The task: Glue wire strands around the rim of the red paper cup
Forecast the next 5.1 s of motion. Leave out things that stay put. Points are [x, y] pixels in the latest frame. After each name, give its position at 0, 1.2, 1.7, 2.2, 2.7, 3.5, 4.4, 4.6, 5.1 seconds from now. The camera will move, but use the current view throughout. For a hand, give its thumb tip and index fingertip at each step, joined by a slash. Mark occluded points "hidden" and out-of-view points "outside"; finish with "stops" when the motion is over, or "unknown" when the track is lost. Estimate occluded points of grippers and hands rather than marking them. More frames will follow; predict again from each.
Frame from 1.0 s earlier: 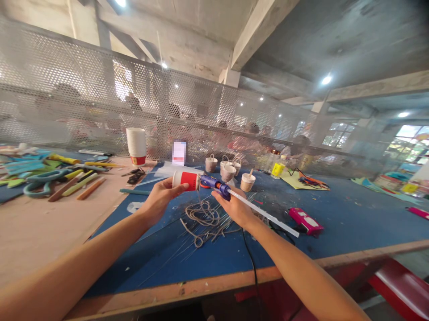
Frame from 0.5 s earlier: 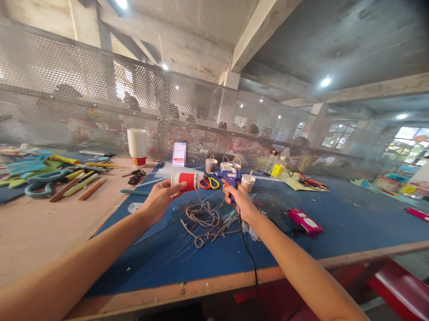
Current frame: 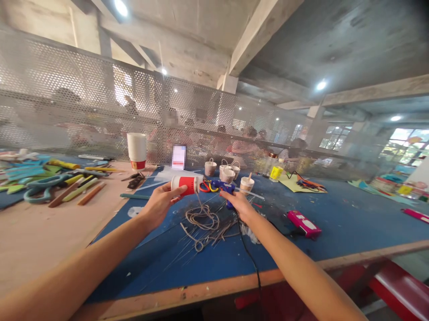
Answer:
red and white paper cup: [185, 185] [189, 188] [191, 190] [195, 195] [197, 198] [198, 199] stops
blue hot glue gun: [224, 188] hidden hidden hidden hidden hidden hidden hidden [230, 211]
left hand: [189, 187]/[187, 187] [192, 189]/[193, 187] [195, 192]/[195, 192] [199, 197]/[200, 197] [202, 200]/[204, 198] [202, 201]/[204, 198] stops
right hand: [221, 192]/[221, 197] [212, 191]/[211, 194] [207, 201]/[209, 203] [210, 199]/[209, 200] [211, 197]/[211, 197] [212, 195]/[214, 196] stops

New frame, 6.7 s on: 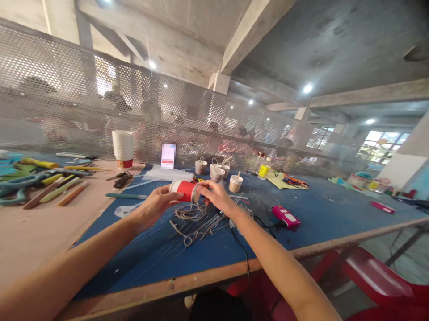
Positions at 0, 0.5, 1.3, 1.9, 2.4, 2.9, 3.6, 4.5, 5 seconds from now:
red and white paper cup: [184, 191] [180, 195] [179, 196] [181, 199] [181, 199] [181, 200] [178, 194] [172, 187] [171, 187]
left hand: [185, 193]/[188, 191] [182, 192]/[182, 195] [181, 195]/[182, 196] [187, 198]/[187, 199] [187, 200]/[188, 201] [186, 199]/[189, 200] [182, 195]/[185, 195] [176, 189]/[178, 187] [175, 188]/[176, 187]
right hand: [197, 186]/[197, 186] [195, 193]/[195, 189] [196, 192]/[194, 192] [199, 189]/[200, 192] [199, 189]/[199, 194] [197, 192]/[199, 196] [198, 192]/[197, 194] [214, 195]/[223, 203] [214, 192]/[220, 200]

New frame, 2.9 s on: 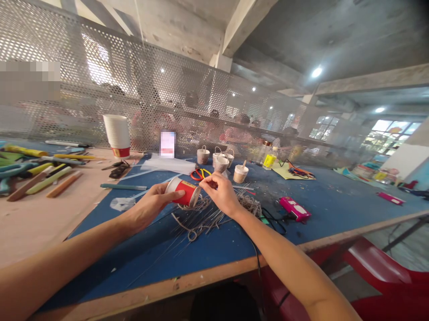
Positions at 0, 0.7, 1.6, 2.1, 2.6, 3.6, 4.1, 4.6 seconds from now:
red and white paper cup: [182, 193] [179, 186] [172, 177] [172, 178] [170, 178] [168, 176] stops
blue hot glue gun: hidden hidden [217, 189] [218, 181] [215, 159] [205, 175] [201, 179] [201, 179]
left hand: [189, 191]/[191, 192] [184, 187]/[188, 186] [177, 180]/[179, 177] [175, 179]/[177, 178] [175, 179]/[177, 177] [174, 178]/[174, 176] stops
right hand: [201, 183]/[202, 188] [202, 183]/[200, 185] [218, 187]/[227, 194] [218, 183]/[225, 191] [216, 170]/[217, 170] [200, 182]/[202, 185] [198, 186]/[204, 188] [197, 186]/[204, 188]

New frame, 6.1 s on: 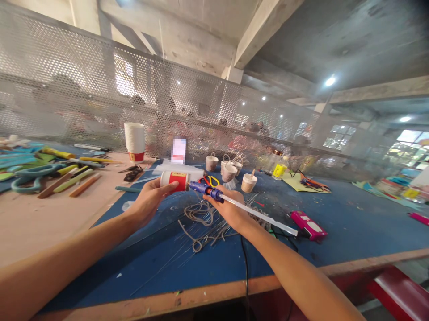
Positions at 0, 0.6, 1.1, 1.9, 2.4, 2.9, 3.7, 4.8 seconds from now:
red and white paper cup: [175, 181] [175, 181] [175, 181] [177, 182] [177, 182] [178, 182] [177, 182] [182, 186]
blue hot glue gun: [208, 191] [207, 192] [208, 191] [209, 189] [210, 187] [211, 186] [223, 175] [213, 189]
right hand: [205, 196]/[212, 197] [205, 197]/[212, 197] [206, 197]/[213, 197] [208, 195]/[215, 198] [210, 193]/[216, 196] [210, 191]/[217, 195] [217, 183]/[222, 187] [212, 193]/[219, 196]

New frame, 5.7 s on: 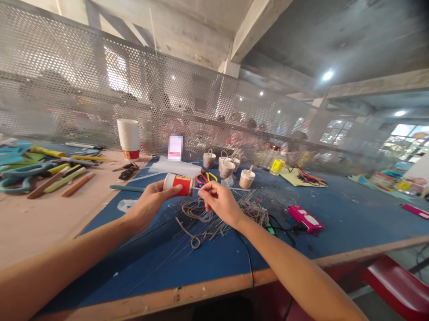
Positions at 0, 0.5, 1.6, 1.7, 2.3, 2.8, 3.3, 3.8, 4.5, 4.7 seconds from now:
red and white paper cup: [179, 185] [183, 191] [186, 194] [186, 194] [186, 195] [186, 194] [186, 194] [186, 195] [187, 194] [187, 190]
left hand: [185, 186]/[187, 185] [190, 192]/[192, 190] [192, 196]/[195, 194] [193, 195]/[195, 195] [192, 196]/[195, 193] [191, 197]/[196, 193] [192, 199]/[197, 194] [192, 198]/[196, 195] [192, 197]/[196, 194] [190, 192]/[195, 190]
right hand: [199, 192]/[201, 195] [205, 186]/[205, 190] [205, 187]/[205, 190] [205, 187]/[205, 190] [204, 188]/[206, 191] [204, 189]/[206, 193] [205, 189]/[206, 194] [205, 189]/[208, 193] [205, 186]/[205, 193] [209, 181]/[203, 189]

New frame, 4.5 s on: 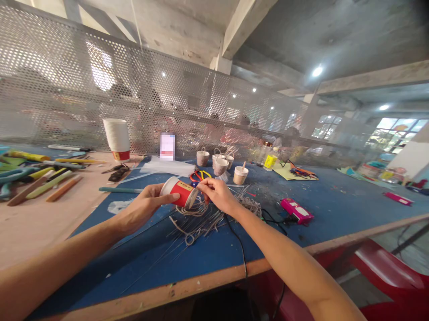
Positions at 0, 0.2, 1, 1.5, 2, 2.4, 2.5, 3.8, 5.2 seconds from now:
red and white paper cup: [179, 193] [179, 189] [175, 188] [175, 189] [177, 193] [178, 194] [178, 193] [166, 180] [164, 178]
blue hot glue gun: hidden hidden hidden hidden hidden hidden hidden [209, 192] [208, 156]
left hand: [183, 195]/[189, 192] [181, 191]/[187, 188] [180, 188]/[184, 189] [180, 188]/[183, 189] [183, 191]/[188, 192] [183, 193]/[187, 194] [183, 193]/[186, 196] [172, 179]/[174, 179] [170, 177]/[172, 178]
right hand: [197, 184]/[198, 191] [201, 178]/[196, 186] [188, 196]/[192, 183] [194, 189]/[195, 188] [197, 185]/[198, 187] [198, 185]/[199, 187] [198, 185]/[199, 187] [213, 180]/[213, 180] [209, 175]/[208, 171]

